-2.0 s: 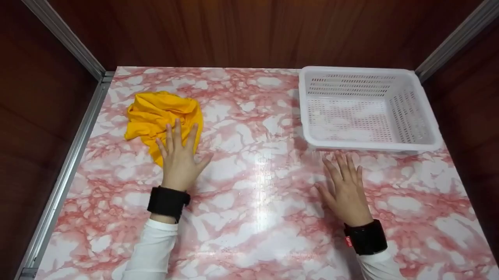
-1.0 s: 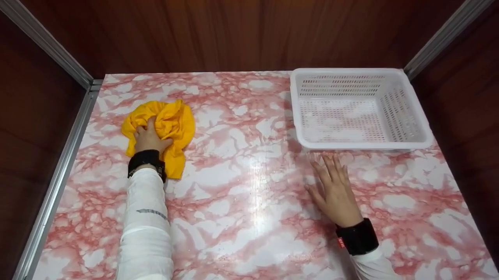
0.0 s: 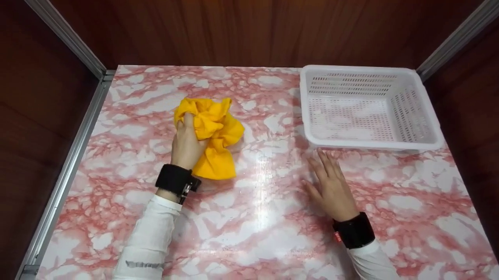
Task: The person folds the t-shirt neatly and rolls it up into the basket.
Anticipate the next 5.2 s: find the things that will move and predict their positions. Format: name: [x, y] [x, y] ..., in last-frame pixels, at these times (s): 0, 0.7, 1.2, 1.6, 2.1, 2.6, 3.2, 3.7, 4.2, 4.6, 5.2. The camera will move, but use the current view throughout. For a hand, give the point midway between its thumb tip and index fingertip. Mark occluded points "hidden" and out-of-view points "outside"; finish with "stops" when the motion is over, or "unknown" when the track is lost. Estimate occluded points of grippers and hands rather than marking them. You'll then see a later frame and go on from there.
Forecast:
yellow t-shirt: [211, 132] [234, 143] [265, 163] [265, 166] [265, 167] [264, 163] [255, 159] stops
left hand: [207, 124] [231, 135] [249, 149] [215, 143] [234, 162] [237, 151] [195, 132] [184, 129] [241, 161] [247, 157] [237, 149]
right hand: [309, 166] [264, 154] [292, 168] [315, 161] [300, 159] [289, 149] [295, 149] [299, 150] [307, 150] [306, 150] [289, 145]

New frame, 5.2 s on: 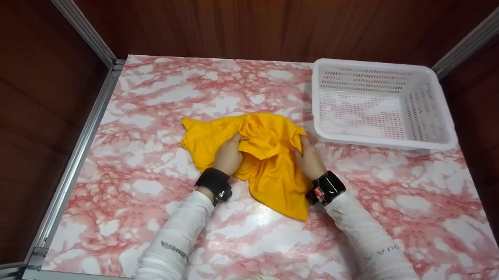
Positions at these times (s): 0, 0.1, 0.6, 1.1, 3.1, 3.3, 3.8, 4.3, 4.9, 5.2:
yellow t-shirt: [260, 153] [260, 153] [259, 152] [257, 148] [221, 146] stops
left hand: [245, 142] [244, 141] [252, 140] [217, 120] [150, 109] [155, 115] [148, 129] [189, 174] [184, 168] [177, 158]
right hand: [298, 140] [298, 139] [293, 137] [295, 130] [310, 118] [300, 127] [307, 148] [292, 179] [293, 167] [292, 166]

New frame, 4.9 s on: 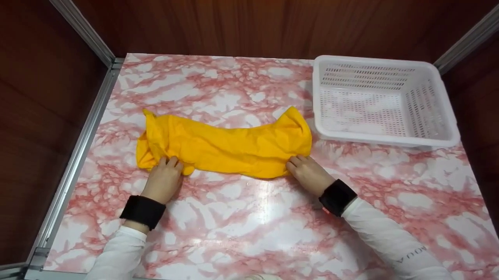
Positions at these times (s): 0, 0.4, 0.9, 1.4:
yellow t-shirt: [224, 149] [223, 147] [220, 139] [230, 108]
left hand: [185, 167] [178, 157] [173, 127] [161, 40]
right hand: [294, 165] [293, 164] [296, 134] unknown

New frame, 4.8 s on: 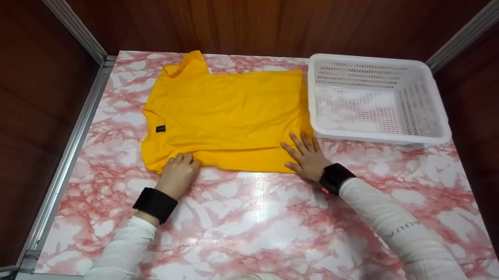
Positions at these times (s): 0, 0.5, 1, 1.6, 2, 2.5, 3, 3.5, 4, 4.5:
left hand: [199, 163] [189, 180] [165, 209] [193, 159] [199, 137] [196, 135] [188, 188] [180, 209] [175, 199] [175, 197]

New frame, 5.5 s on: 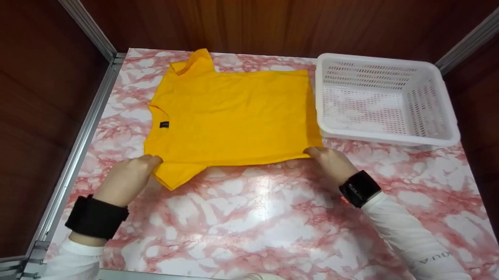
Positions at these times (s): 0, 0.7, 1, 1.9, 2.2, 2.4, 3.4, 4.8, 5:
yellow t-shirt: [229, 118] [229, 111] [230, 110] [231, 110] [231, 111] [231, 112] [230, 133] [232, 156] [231, 155]
left hand: [160, 166] [160, 103] [165, 87] [207, 123] unknown
right hand: [313, 152] [307, 113] [310, 107] [285, 130] [284, 130] [285, 132] [288, 156] [294, 184] [294, 183]

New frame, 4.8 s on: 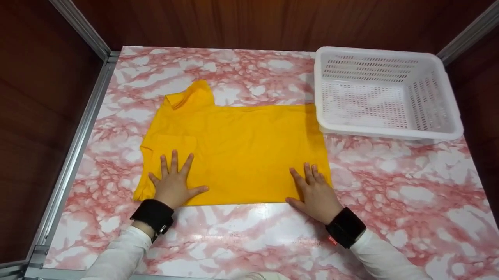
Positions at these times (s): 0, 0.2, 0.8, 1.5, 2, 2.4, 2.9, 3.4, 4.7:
left hand: [205, 168] [204, 168] [195, 107] [194, 90] [197, 96] [195, 94] [176, 83] [165, 99] [215, 152]
right hand: [294, 182] [294, 181] [291, 120] [301, 103] [302, 104] [300, 104] [300, 108] [300, 115] [291, 149]

